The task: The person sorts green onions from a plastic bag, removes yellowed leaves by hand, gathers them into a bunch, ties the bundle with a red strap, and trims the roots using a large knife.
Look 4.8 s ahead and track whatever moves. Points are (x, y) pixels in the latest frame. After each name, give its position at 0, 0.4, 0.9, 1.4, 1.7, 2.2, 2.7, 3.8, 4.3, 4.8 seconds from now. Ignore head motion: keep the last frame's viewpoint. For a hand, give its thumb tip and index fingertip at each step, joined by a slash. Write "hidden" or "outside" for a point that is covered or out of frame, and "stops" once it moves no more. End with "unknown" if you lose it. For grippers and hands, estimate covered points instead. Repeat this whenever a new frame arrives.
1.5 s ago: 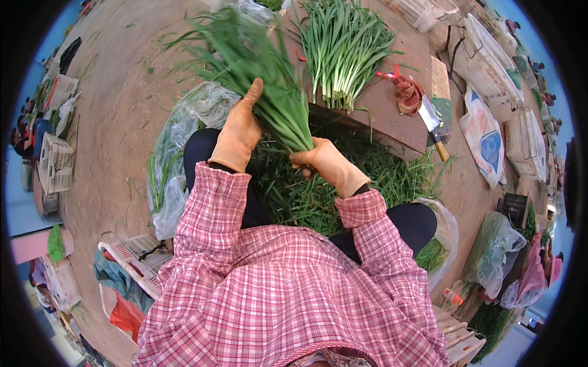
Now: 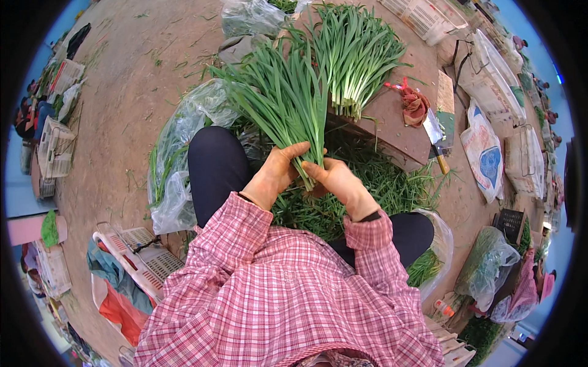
handful of green onions: (288, 108) (290, 108) (287, 102) (284, 100) (291, 101) (281, 97) (275, 100) (278, 99) (282, 100) (276, 99)
left hand: (306, 143)/(313, 138) (303, 149)/(312, 143) (299, 142)/(309, 140) (303, 137)/(309, 134) (308, 136)/(312, 132) (303, 133)/(304, 127) (296, 130)/(298, 125) (296, 128)/(308, 128) (296, 134)/(305, 133) (298, 130)/(304, 122)
right hand: (307, 164)/(308, 168) (310, 144)/(314, 139) (312, 143)/(313, 143) (305, 212)/(305, 208) (318, 162)/(326, 158) (307, 163)/(313, 158) (355, 233)/(356, 230) (331, 196)/(333, 202) (305, 155)/(310, 145) (327, 195)/(328, 190)

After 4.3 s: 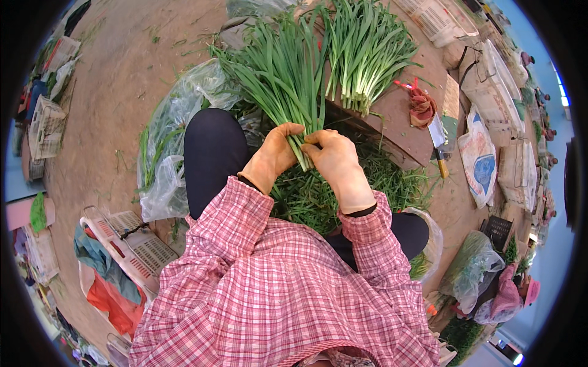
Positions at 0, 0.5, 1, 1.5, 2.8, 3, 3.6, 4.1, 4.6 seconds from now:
handful of green onions: (287, 87) (279, 86) (285, 84) (284, 88) (275, 82) (302, 22) (317, 11) (270, 61) (263, 76)
left hand: (298, 124)/(307, 123) (301, 120)/(307, 112) (296, 128)/(312, 121) (304, 119)/(313, 115) (298, 136)/(296, 121) (320, 96)/(313, 63) (328, 76)/(323, 49) (306, 85)/(309, 77) (290, 112)/(298, 95)
right hand: (307, 147)/(312, 136) (326, 190)/(328, 185) (310, 141)/(313, 135) (315, 164)/(315, 162) (281, 110)/(289, 102) (306, 50)/(319, 30) (323, 42)/(329, 36) (310, 102)/(318, 108) (285, 152)/(290, 144)

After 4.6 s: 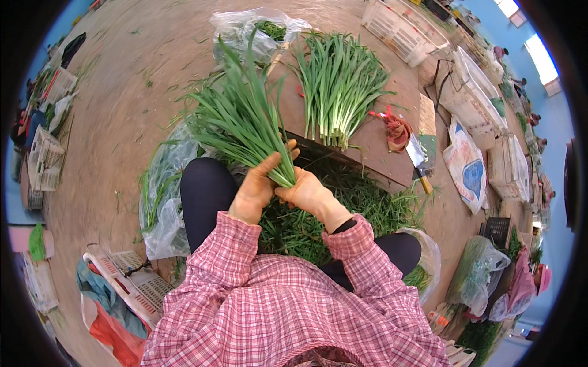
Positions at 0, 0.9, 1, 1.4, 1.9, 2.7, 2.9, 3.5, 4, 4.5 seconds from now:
handful of green onions: (250, 124) (347, 81) (348, 81) (364, 75) (372, 88) (357, 80) (355, 84) hidden hidden hidden
large bundle of green onions: (338, 87) (338, 87) (338, 87) (338, 87) (338, 87) (334, 70) (343, 73) (345, 85) (336, 89) (336, 89)
red strap: (374, 114) (374, 114) (374, 114) (374, 114) (374, 114) (374, 114) (374, 114) (371, 121) (372, 122) (393, 129)
left hand: (276, 155)/(283, 138) (310, 109)/(304, 97) (305, 107)/(302, 95) (339, 96)/(333, 90) (267, 77)/(271, 71) (344, 104)/(316, 85) (356, 115)/(326, 78) (344, 115)/(320, 80) (301, 86)/(289, 77) (297, 97)/(295, 97)
right hand: (275, 191)/(279, 183) (335, 118)/(336, 122) (336, 117)/(335, 122) (357, 107)/(350, 112) (367, 120)/(358, 122) (334, 115)/(334, 123) (329, 124)/(331, 130) (378, 122)/(382, 126) (380, 121)/(379, 119) (390, 127)/(388, 122)

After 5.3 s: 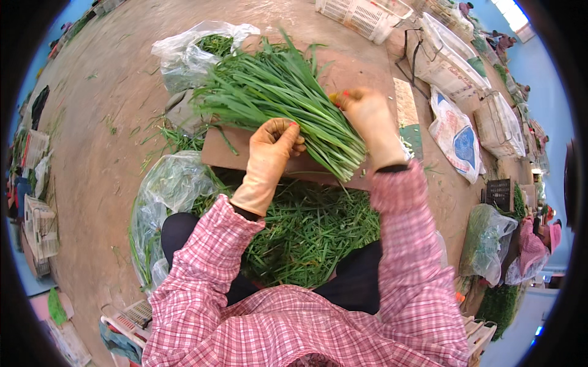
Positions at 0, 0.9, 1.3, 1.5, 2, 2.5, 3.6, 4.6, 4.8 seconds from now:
large bundle of green onions: (280, 103) (252, 124) (251, 124) (252, 122) (251, 123) (257, 125) (241, 121) (236, 127) (239, 128)
red strap: (336, 98) (315, 119) (324, 99) (326, 100) (327, 98) (320, 94) hidden (301, 138) (303, 130)
left hand: (297, 126)/(298, 127) (310, 125)/(311, 120) (313, 126)/(312, 123) (322, 156)/(325, 154) (319, 115)/(321, 109) (314, 116)/(311, 113) (284, 115)/(283, 117) (295, 153)/(298, 140) (301, 158)/(303, 150)
right hand: (340, 97)/(341, 99) (325, 121)/(324, 109) (315, 165)/(329, 116) (316, 161)/(327, 124) (319, 158)/(326, 128) (333, 104)/(344, 99) (288, 141)/(289, 138) (299, 139)/(308, 109) (298, 138)/(306, 110)

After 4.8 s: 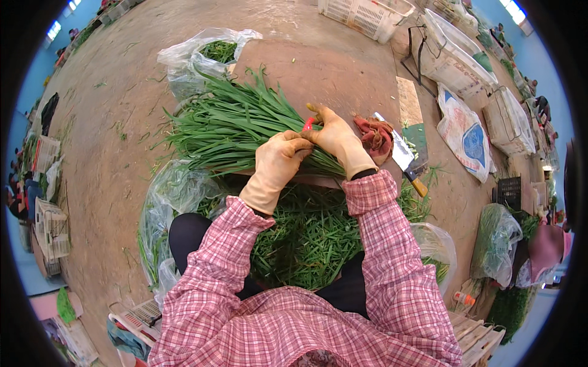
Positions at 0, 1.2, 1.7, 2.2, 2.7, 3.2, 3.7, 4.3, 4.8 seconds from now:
red strap: (310, 125) (304, 132) (307, 131) (310, 129) (306, 140) (307, 129) stops
large knife with wooden handle: (401, 153) (401, 153) (401, 153) (401, 153) (401, 153) (401, 153) (397, 147) (369, 136) (353, 137)
left hand: (308, 152)/(310, 144) (291, 120)/(297, 123) (315, 142)/(289, 104) (300, 137)/(296, 119) (304, 122)/(301, 116) (312, 148)/(315, 114) (313, 148)/(316, 99) (321, 144)/(318, 118) (322, 144)/(320, 122)
right hand: (305, 134)/(314, 108) (312, 134)/(317, 132) (303, 121)/(311, 118) (314, 123)/(322, 118) (318, 134)/(321, 130) (375, 134)/(378, 131) (404, 173)/(412, 155) (369, 172)/(371, 169) (357, 170)/(360, 180)

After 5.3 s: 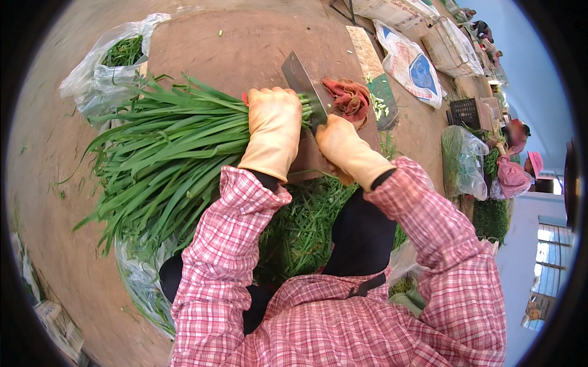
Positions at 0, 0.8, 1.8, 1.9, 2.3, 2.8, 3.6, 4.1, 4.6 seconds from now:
large bundle of green onions: (207, 133) (201, 131) (207, 166) (208, 168) (194, 154) (184, 162) (181, 167) (181, 171) (183, 165)
large knife with wooden handle: (306, 92) (327, 117) (344, 147) (332, 134) (351, 99) (366, 144) stops
left hand: (286, 128)/(282, 103) (281, 130)/(271, 97) (283, 152)/(277, 111) (282, 152)/(275, 112) (251, 159)/(243, 98) (239, 172)/(236, 115) (238, 173)/(244, 116) (239, 175)/(234, 119) (238, 170)/(231, 115)
right hand: (322, 130)/(325, 137) (320, 145)/(319, 150) (329, 170)/(324, 173) (319, 162)/(314, 162) (336, 118)/(334, 117) (278, 99)/(281, 88) (333, 79)/(331, 76) (331, 91)/(329, 85) (324, 127)/(319, 126)

